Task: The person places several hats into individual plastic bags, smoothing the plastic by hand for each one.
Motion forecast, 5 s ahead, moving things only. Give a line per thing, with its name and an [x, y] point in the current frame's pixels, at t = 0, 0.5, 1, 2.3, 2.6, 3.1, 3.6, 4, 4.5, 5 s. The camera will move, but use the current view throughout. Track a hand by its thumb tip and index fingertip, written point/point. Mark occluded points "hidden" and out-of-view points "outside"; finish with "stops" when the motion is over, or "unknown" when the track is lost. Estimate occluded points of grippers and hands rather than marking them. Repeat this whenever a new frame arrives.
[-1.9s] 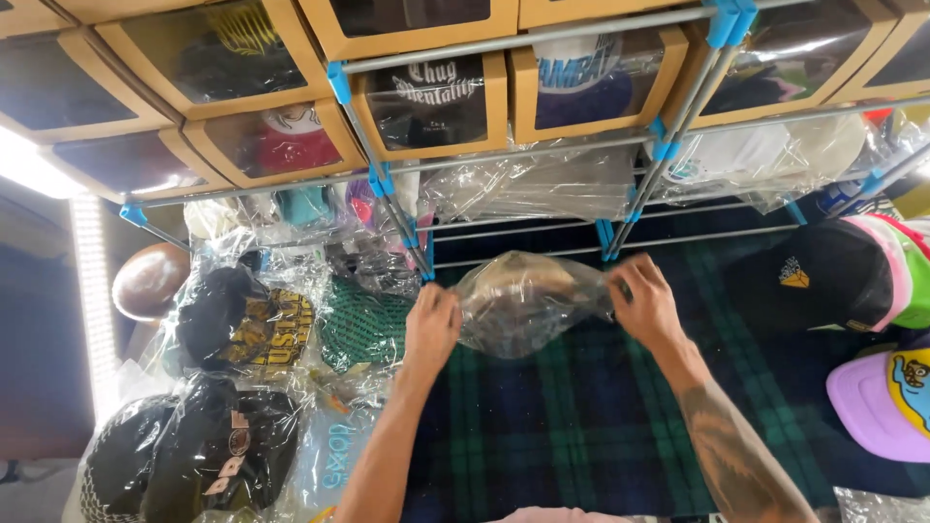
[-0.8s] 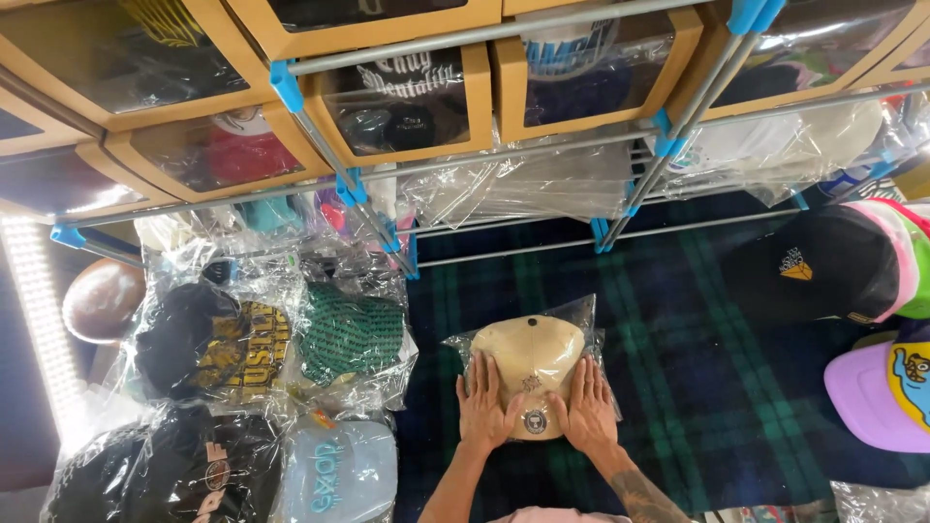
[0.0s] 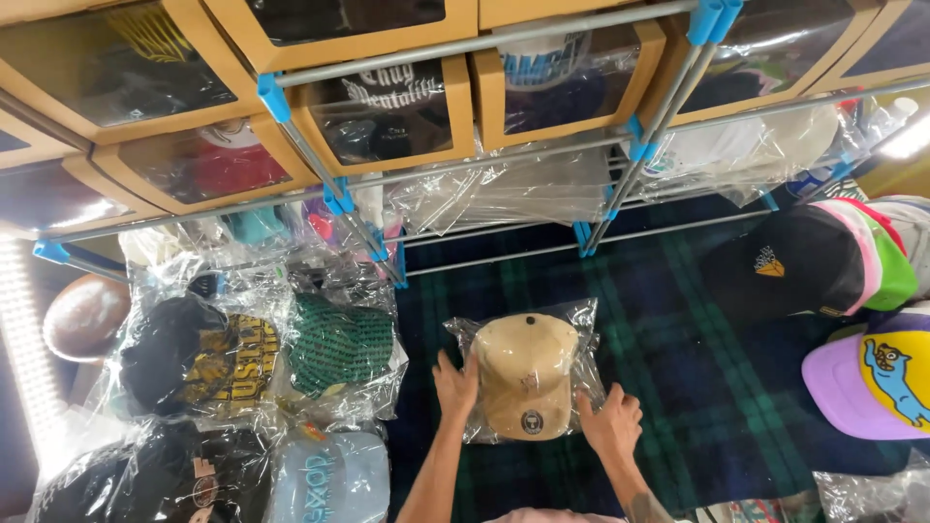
tan cap in clear plastic bag: [525, 373] [533, 391] [291, 381] [254, 354] [267, 353] stops
clear plastic bag: hidden hidden hidden hidden hidden hidden hidden [557, 184] [549, 196] [542, 302]
left hand: [473, 352]/[441, 352] [508, 407]/[500, 390] [319, 416]/[305, 417] [220, 335]/[184, 329] [270, 354]/[236, 330] [441, 428]/[435, 412] [545, 246]/[548, 207] [558, 179]/[553, 165] [537, 190]/[548, 171] [518, 189]/[540, 173]
right hand: [578, 395]/[612, 387] [588, 405]/[589, 397] [391, 355]/[391, 346] [319, 323]/[341, 308] [336, 330]/[349, 314] [484, 413]/[483, 394] [574, 232]/[572, 228] [580, 214]/[581, 205] [565, 209]/[572, 210] [579, 381]/[585, 398]

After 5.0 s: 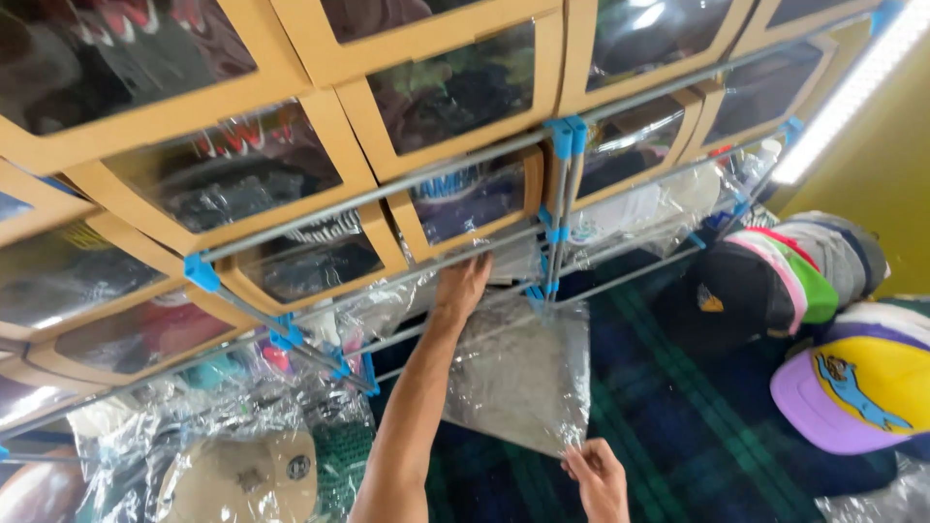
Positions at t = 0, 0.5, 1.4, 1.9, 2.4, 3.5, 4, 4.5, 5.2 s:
purple and yellow cartoon cap: [857, 388] [857, 388] [857, 388] [857, 388] [857, 388] [914, 363] [705, 389] [583, 440] [648, 495]
clear plastic bag: [516, 370] [507, 447] [497, 451] [538, 449] [519, 430] hidden [499, 415] stops
left hand: [472, 267]/[488, 250] [536, 410]/[532, 372] outside [413, 395]/[416, 370] [518, 462]/[494, 429] [771, 366]/[752, 360] [610, 432]/[608, 425] outside [545, 516]/outside
right hand: [567, 444]/[576, 460] [600, 496]/[587, 484] [576, 426]/[597, 394] outside outside [827, 410]/[834, 423] [708, 435]/[698, 412] [623, 450]/[620, 433] [696, 490]/[676, 468]

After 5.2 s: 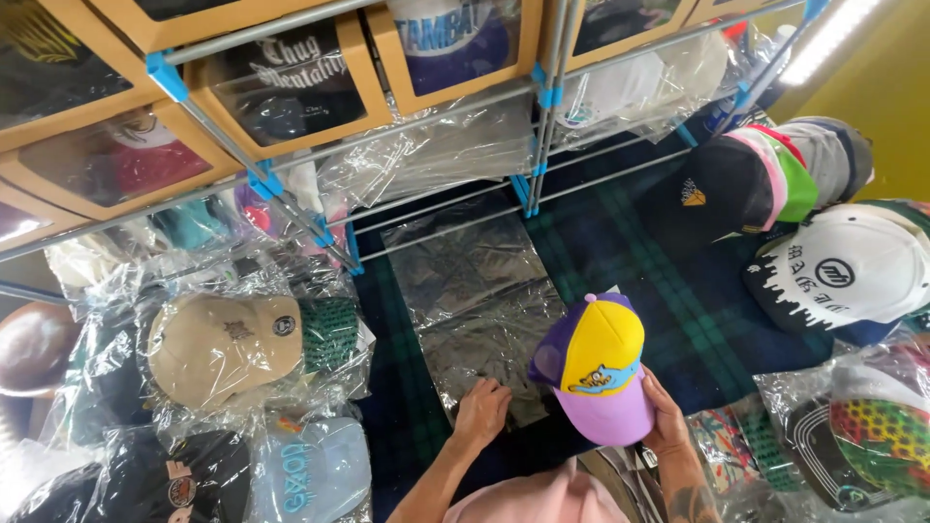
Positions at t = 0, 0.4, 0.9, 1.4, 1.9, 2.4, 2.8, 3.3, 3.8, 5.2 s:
purple and yellow cartoon cap: [597, 366] [577, 445] [545, 391] [517, 351] [524, 352] [525, 359] [511, 364] [506, 345] [480, 332] [472, 311]
clear plastic bag: [477, 305] [476, 313] [472, 301] [458, 285] [438, 307] [433, 312] [423, 341] [420, 319] [466, 287] [486, 350]
left hand: [507, 391]/[504, 397] [496, 370]/[497, 370] [494, 373]/[516, 347] [482, 364]/[486, 348] [528, 342]/[514, 310] [534, 305]/[545, 276] [500, 326]/[484, 289] [484, 296]/[482, 282] [542, 359]/[540, 331] [550, 462]/[547, 462]
right hand: [643, 374]/[629, 358] [617, 418]/[598, 400] [593, 388]/[592, 387] [565, 368]/[559, 360] [569, 357]/[565, 342] [561, 363]/[560, 342] [552, 363]/[550, 340] [549, 356]/[538, 327] [542, 342]/[551, 351] [515, 330]/[508, 305]

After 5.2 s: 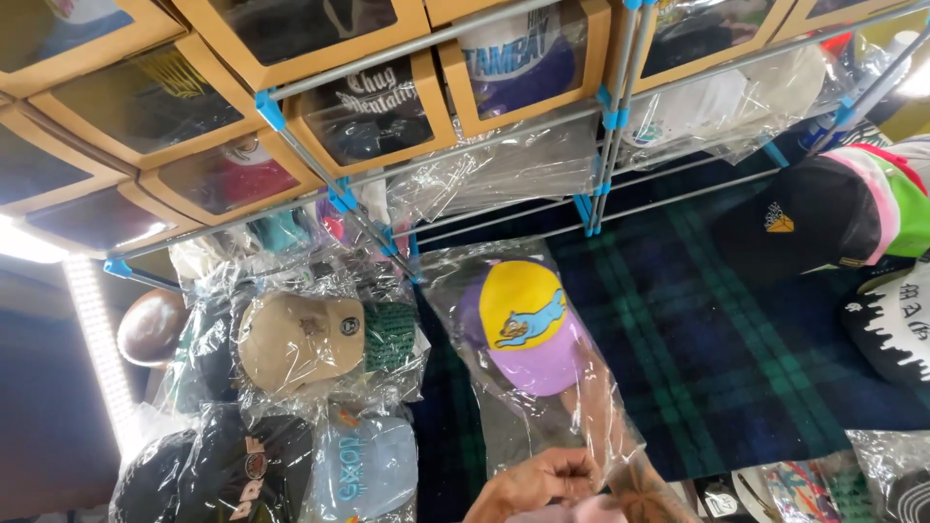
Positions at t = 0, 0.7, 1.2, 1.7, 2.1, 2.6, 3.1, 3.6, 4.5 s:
purple and yellow cartoon cap: [523, 323] [543, 316] [536, 329] [543, 342] [551, 337] [527, 334] [541, 324] [524, 297] [535, 349]
clear plastic bag: [535, 363] [567, 374] [549, 376] [565, 388] [561, 390] [545, 388] [552, 383] [540, 350] [534, 344]
left hand: [594, 484]/[591, 484] [533, 412]/[541, 400] [487, 385]/[494, 382] [540, 492]/[528, 493] [551, 515]/[546, 512] [487, 408]/[463, 399] [484, 384]/[450, 350] [476, 350]/[469, 314] [532, 371]/[495, 342]
right hand: [565, 345]/[559, 320] [582, 348]/[571, 335] [577, 358]/[584, 356] unknown

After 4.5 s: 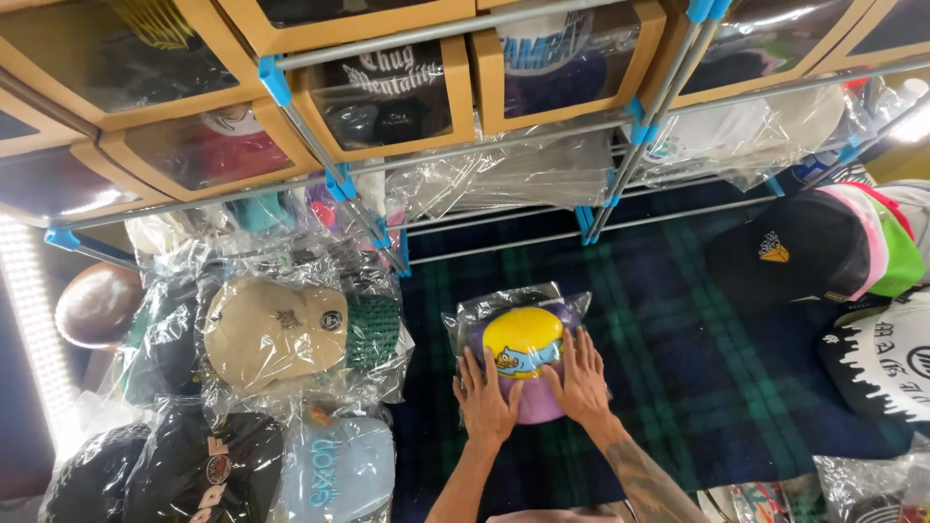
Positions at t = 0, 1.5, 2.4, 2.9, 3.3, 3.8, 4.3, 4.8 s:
purple and yellow cartoon cap: [525, 357] [492, 335] [76, 510] outside [85, 493] stops
clear plastic bag: [525, 353] [487, 338] [68, 520] outside [87, 491] stops
left hand: [520, 381]/[485, 348] [458, 377]/[449, 366] outside [158, 475]/[97, 468] [428, 447]/[426, 432] [540, 255]/[543, 219] [554, 175]/[546, 167] [550, 162]/[535, 157]
right hand: [543, 366]/[566, 328] [537, 363]/[535, 341] [170, 464]/[199, 444] [293, 447]/[310, 446] [445, 442]/[450, 447] [583, 244]/[575, 237] [584, 196]/[580, 201] [581, 186]/[574, 192]

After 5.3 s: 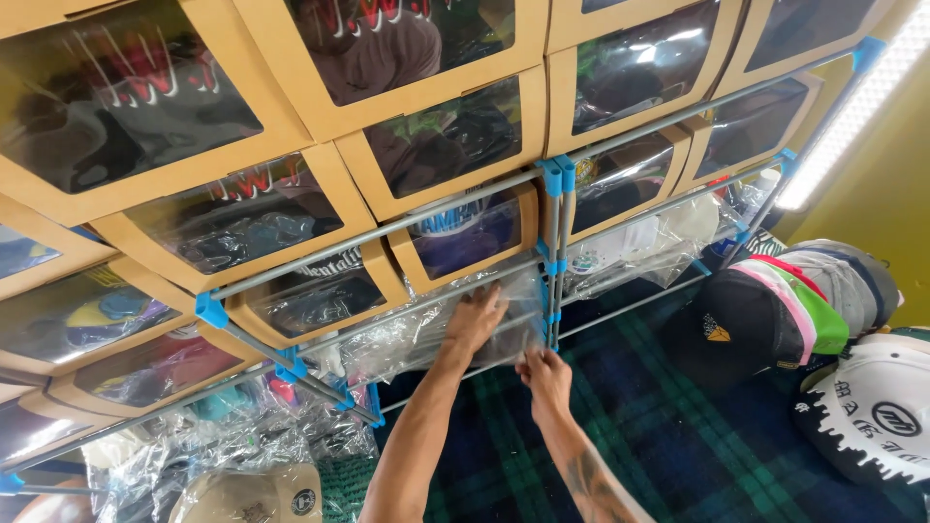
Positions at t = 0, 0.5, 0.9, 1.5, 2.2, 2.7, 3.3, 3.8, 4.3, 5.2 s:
clear plastic bag: [494, 323] [531, 504] [534, 522] outside [552, 498] [550, 484] [509, 519] stops
white cap with black drip-pattern brim: [875, 411] [875, 411] [875, 411] [875, 411] [875, 411] [875, 411] [875, 411] [875, 411] [876, 416] [631, 488]
left hand: [491, 304]/[500, 302] [516, 410]/[511, 389] [492, 480]/[486, 474] outside/[523, 512] outside outside outside [752, 418]/[732, 394] [790, 416]/[758, 406] outside
right hand: [532, 348]/[527, 356] outside [626, 521]/[623, 514] [575, 516]/[567, 513] [566, 378]/[567, 372] [564, 488]/[584, 453] [565, 500]/[571, 465] [837, 450]/[857, 461] [855, 470]/[848, 479] outside/[652, 522]

